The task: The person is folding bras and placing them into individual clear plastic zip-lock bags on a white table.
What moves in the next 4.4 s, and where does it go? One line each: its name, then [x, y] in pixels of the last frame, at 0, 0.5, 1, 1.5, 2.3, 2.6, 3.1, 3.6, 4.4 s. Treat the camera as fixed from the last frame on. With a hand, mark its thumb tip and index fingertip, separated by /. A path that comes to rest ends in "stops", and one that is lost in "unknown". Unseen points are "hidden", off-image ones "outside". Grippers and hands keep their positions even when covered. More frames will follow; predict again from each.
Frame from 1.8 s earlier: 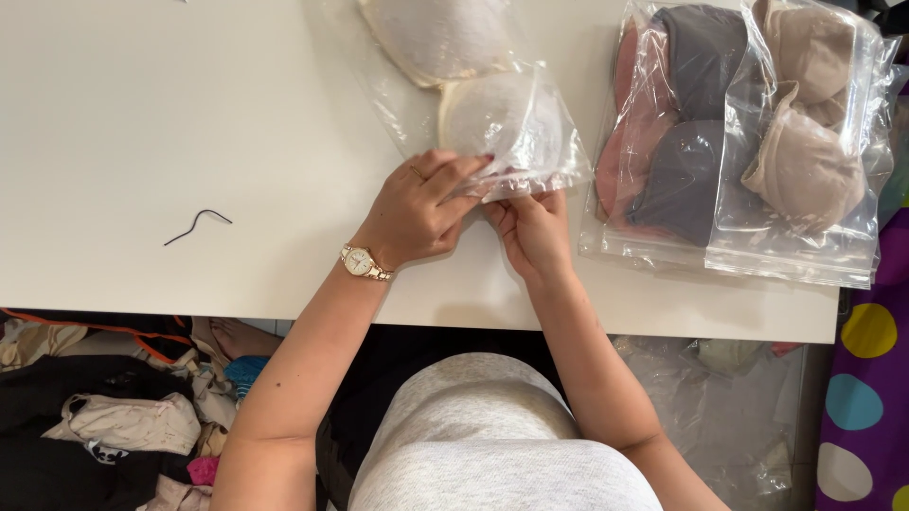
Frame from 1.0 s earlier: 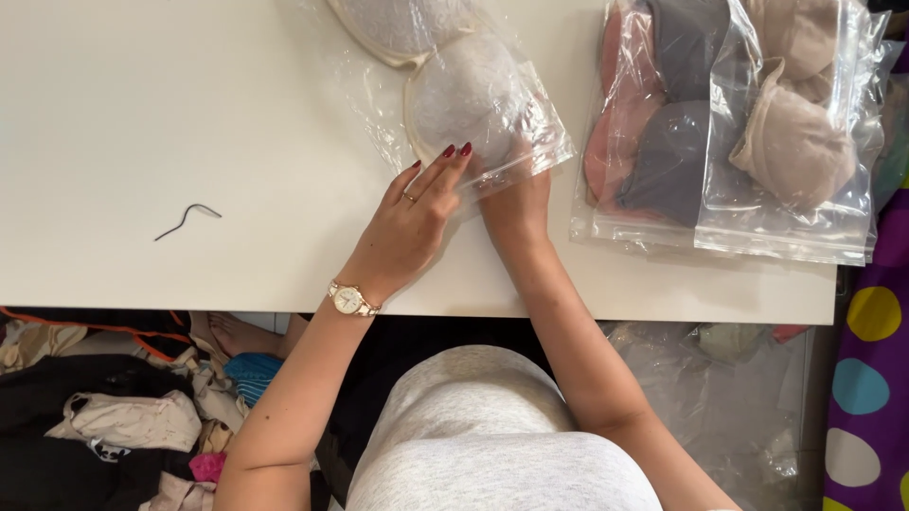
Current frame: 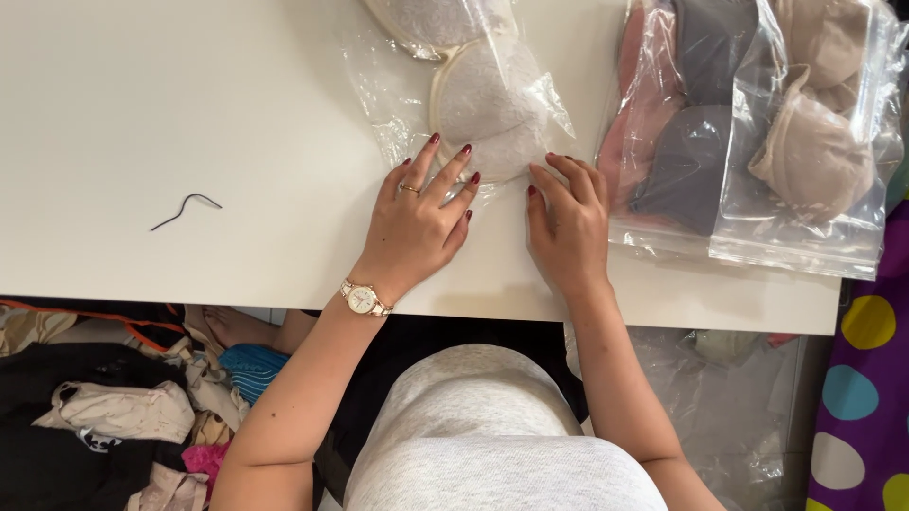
left hand: [465, 211]/[477, 183] [488, 216]/[510, 197] [471, 209]/[489, 177] [451, 191]/[451, 153] [450, 193]/[450, 161] [450, 193]/[450, 160] [450, 193]/[450, 162] [450, 190]/[453, 159] [447, 194]/[458, 170]
right hand: [535, 190]/[534, 167] [531, 188]/[530, 164] [548, 179]/[557, 144] [524, 191]/[519, 162] [524, 195]/[511, 169] [524, 198]/[511, 168] [515, 198]/[495, 169] [500, 203]/[482, 168] [489, 205]/[471, 172]

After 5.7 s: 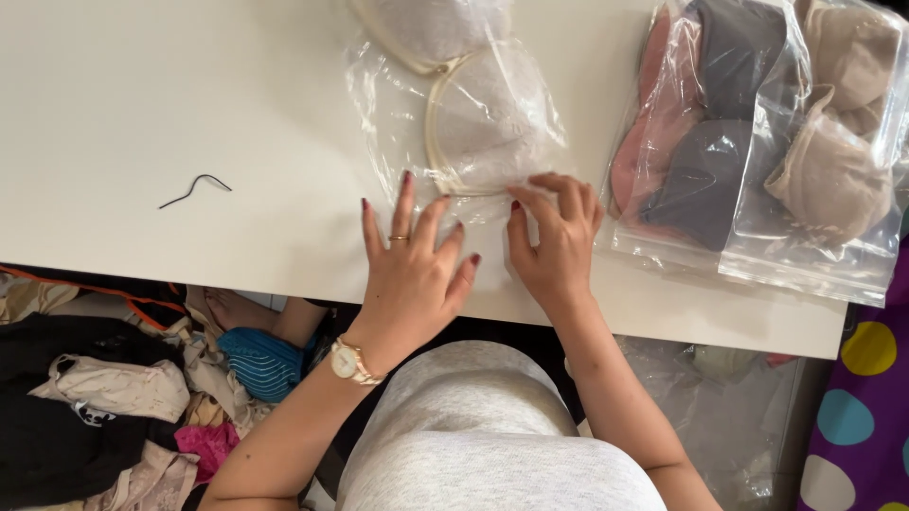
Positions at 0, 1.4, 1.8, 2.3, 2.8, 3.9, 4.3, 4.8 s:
white bra in clear zip-lock bag: [454, 74] [453, 96] [454, 89] [450, 88] [447, 81] [487, 95] [641, 81] [649, 105]
left hand: [472, 254]/[458, 223] [479, 23]/outside [495, 4]/outside outside [432, 10]/outside outside [311, 0]/outside [324, 8]/outside
right hand: [518, 208]/[511, 189] [421, 182]/[451, 107] [425, 181]/[453, 108] [424, 181]/[451, 104] [424, 181]/[449, 103] [484, 181]/[550, 95] [613, 157]/[680, 81] [630, 177]/[709, 125]

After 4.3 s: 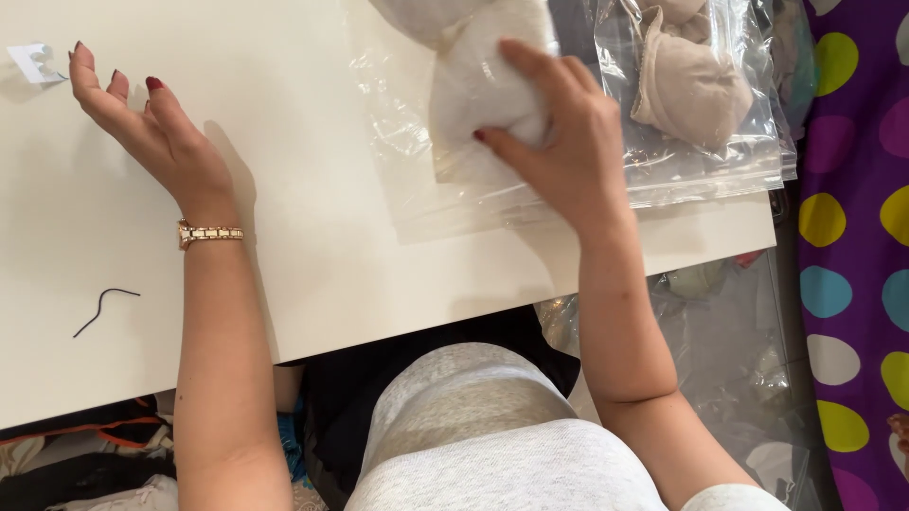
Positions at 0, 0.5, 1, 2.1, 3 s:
white bra in clear zip-lock bag: [462, 64] [500, 78] [474, 90] [397, 200] [397, 200]
left hand: [148, 88]/[86, 51] [167, 90]/[108, 51] [178, 84]/[114, 58] outside [199, 437]/[174, 450]
right hand: [483, 137]/[507, 50] [518, 146]/[567, 75] [458, 172]/[458, 117] [312, 263]/[275, 251] [306, 263]/[272, 250]

